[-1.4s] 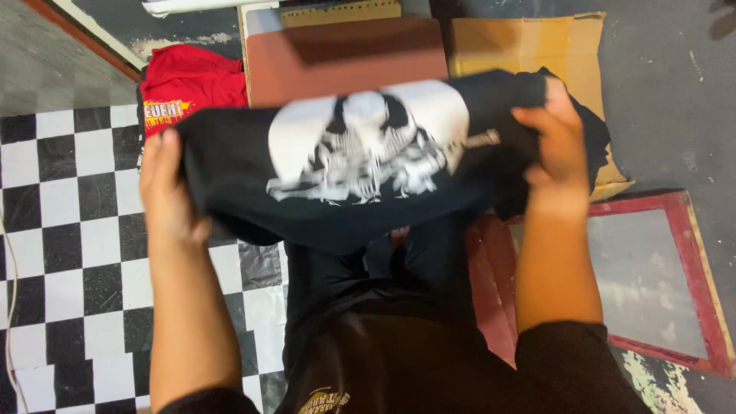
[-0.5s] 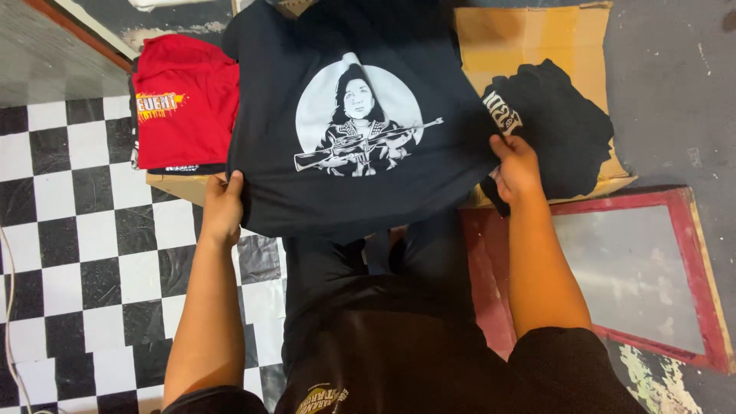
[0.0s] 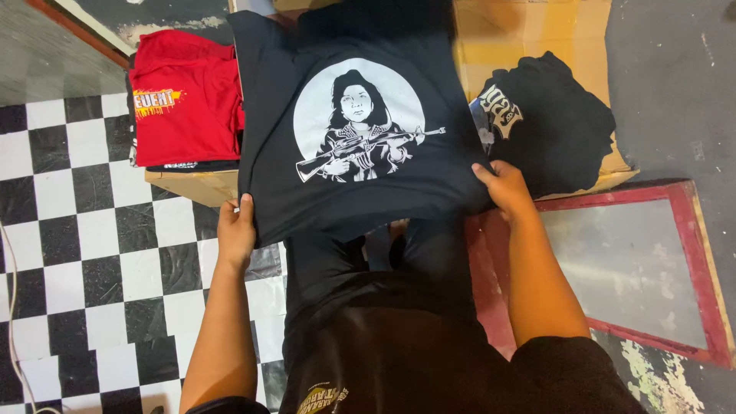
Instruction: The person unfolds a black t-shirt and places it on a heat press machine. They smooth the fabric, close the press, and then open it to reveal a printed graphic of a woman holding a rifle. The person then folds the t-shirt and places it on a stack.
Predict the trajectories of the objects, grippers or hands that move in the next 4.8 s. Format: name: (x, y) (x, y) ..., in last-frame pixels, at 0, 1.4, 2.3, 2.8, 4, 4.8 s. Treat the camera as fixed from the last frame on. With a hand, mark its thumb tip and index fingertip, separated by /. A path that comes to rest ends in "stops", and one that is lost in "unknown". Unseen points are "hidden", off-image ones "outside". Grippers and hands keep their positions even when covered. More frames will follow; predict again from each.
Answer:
black t-shirt with white woman-and-rifle print: (359, 129) (361, 162) (364, 166) (363, 154) (365, 158) (348, 91)
left hand: (247, 196)/(248, 203) (275, 210)/(261, 212) (193, 85)/(193, 91) (252, 87)/(241, 71) (279, 199)/(260, 182) (261, 131)/(241, 122)
right hand: (475, 163)/(478, 171) (451, 190)/(467, 182) (480, 64)/(483, 66) (458, 76)/(466, 65) (455, 184)/(464, 171) (442, 117)/(457, 95)

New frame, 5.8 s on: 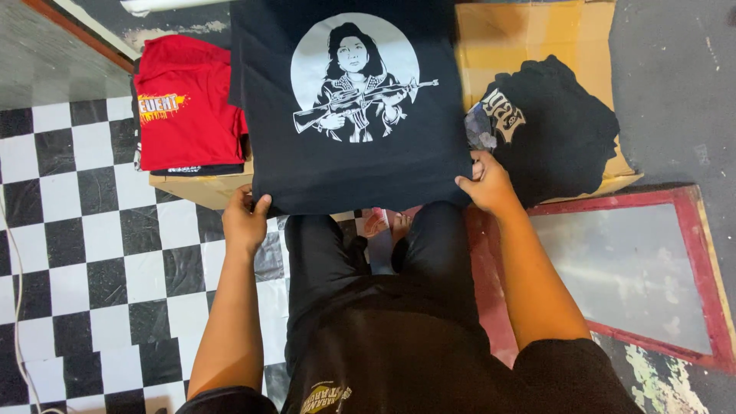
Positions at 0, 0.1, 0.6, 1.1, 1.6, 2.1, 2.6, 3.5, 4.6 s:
black t-shirt with white woman-and-rifle print: (357, 99) (354, 99) (356, 91) (357, 92) (356, 90) (353, 84) (357, 73) stops
black heat press lid with lever handle: hidden hidden hidden hidden hidden hidden outside outside (359, 74)
left hand: (271, 197)/(258, 188) (274, 198)/(250, 179) (282, 177)/(259, 160) (284, 175)/(261, 160) (283, 175)/(249, 155) (310, 177)/(290, 147) (359, 165)/(351, 132) (380, 27)/outside unknown
right hand: (456, 179)/(469, 155) (456, 174)/(474, 142) (446, 161)/(467, 143) (446, 156)/(464, 139) (444, 157)/(467, 133) (414, 157)/(430, 125) (382, 166)/(388, 135) outside unknown

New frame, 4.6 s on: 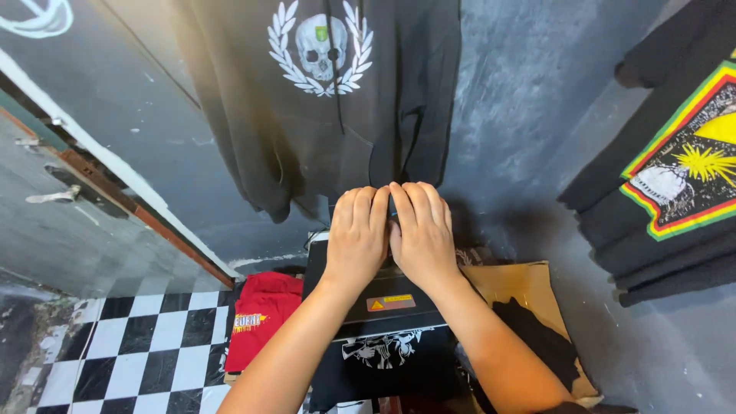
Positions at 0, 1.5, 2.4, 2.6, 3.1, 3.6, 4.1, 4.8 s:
black heat press lid with lever handle: (385, 282) (378, 267) stops
left hand: (386, 220)/(384, 186) (378, 340)/(381, 334) (378, 341)/(382, 331) (380, 342)/(381, 331) (381, 344)/(379, 327) (375, 344)/(376, 327) stops
right hand: (392, 222)/(394, 186) (399, 342)/(396, 336) (398, 337)/(395, 334) (397, 339)/(394, 334) (395, 345)/(389, 328) (393, 344)/(393, 329) (393, 344)/(391, 331) (394, 337)/(390, 331)

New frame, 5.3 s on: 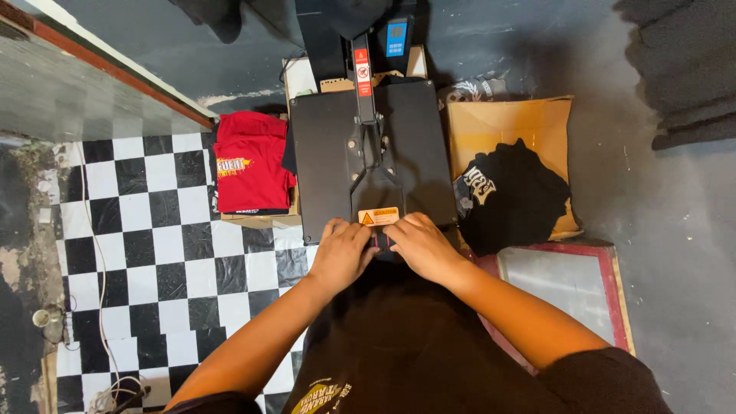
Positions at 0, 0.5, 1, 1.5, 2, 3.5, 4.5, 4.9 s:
black t-shirt with white woman-and-rifle print: hidden (355, 269) (355, 269) (355, 269) (355, 269) (357, 205) (364, 205) (363, 210)
black heat press lid with lever handle: (369, 155) (357, 170) (354, 169) (354, 161) (354, 100) (327, 185) stops
left hand: (374, 251)/(370, 236) (346, 127)/(324, 97) (332, 69)/(303, 49) (339, 98)/(303, 40) (295, 173)/(283, 155) (309, 240)/(298, 226) (303, 249)/(292, 251) (347, 240)/(340, 219)
right hand: (393, 251)/(386, 234) (375, 124)/(374, 87) (365, 67)/(361, 26) (383, 98)/(392, 34) (423, 157)/(424, 141) (415, 232)/(428, 218) (434, 243)/(442, 239) (383, 245)/(390, 224)

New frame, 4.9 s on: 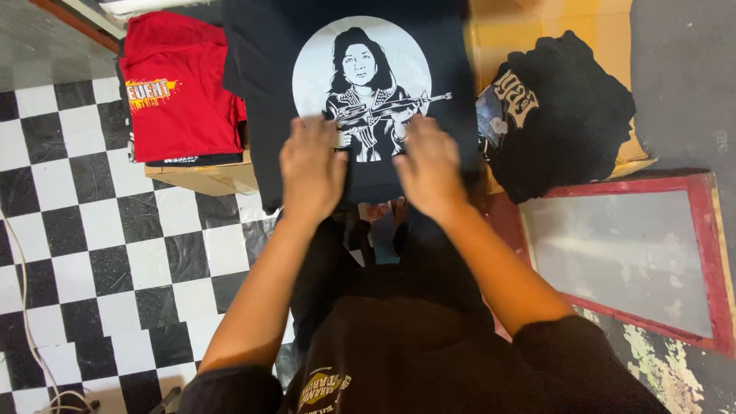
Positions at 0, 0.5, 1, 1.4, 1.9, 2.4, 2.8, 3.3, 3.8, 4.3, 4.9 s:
black t-shirt with white woman-and-rifle print: (359, 99) (359, 99) (359, 99) (359, 99) (361, 102) (356, 76) (356, 73) (357, 65) stops
left hand: (342, 156)/(328, 121) (360, 159)/(341, 121) (326, 161)/(303, 125) (301, 185)/(282, 157) (285, 196)/(264, 176) (280, 161)/(258, 140) (282, 161)/(258, 140) (342, 165)/(325, 129) (346, 150)/(333, 123) (336, 116)/(317, 75) unknown
right hand: (398, 159)/(405, 125) (414, 147)/(431, 115) (411, 141)/(430, 104) (443, 179)/(453, 154) (462, 174)/(475, 155) (456, 138)/(471, 113) (455, 136)/(469, 112) (373, 166)/(375, 131) (370, 153)/(379, 123) (379, 113)/(377, 67) unknown

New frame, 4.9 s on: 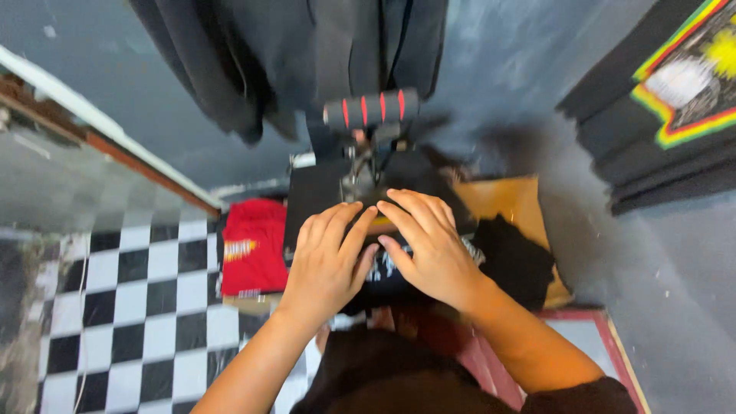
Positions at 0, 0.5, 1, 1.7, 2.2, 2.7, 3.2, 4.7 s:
black heat press lid with lever handle: (370, 195) (364, 197) (369, 221) (359, 208) (363, 212) stops
left hand: (373, 249)/(370, 207) (345, 120)/(342, 70) (348, 143)/(342, 104) (364, 287)/(366, 282) (368, 285)/(366, 284) (361, 281)/(363, 279) (362, 282)/(364, 278) (370, 302)/(365, 283)
right hand: (385, 242)/(384, 202) (361, 128)/(356, 71) (365, 147)/(354, 103) (389, 287)/(390, 281) (388, 291)/(382, 282) (387, 282)/(379, 278) (383, 279)/(381, 279) (386, 301)/(384, 286)

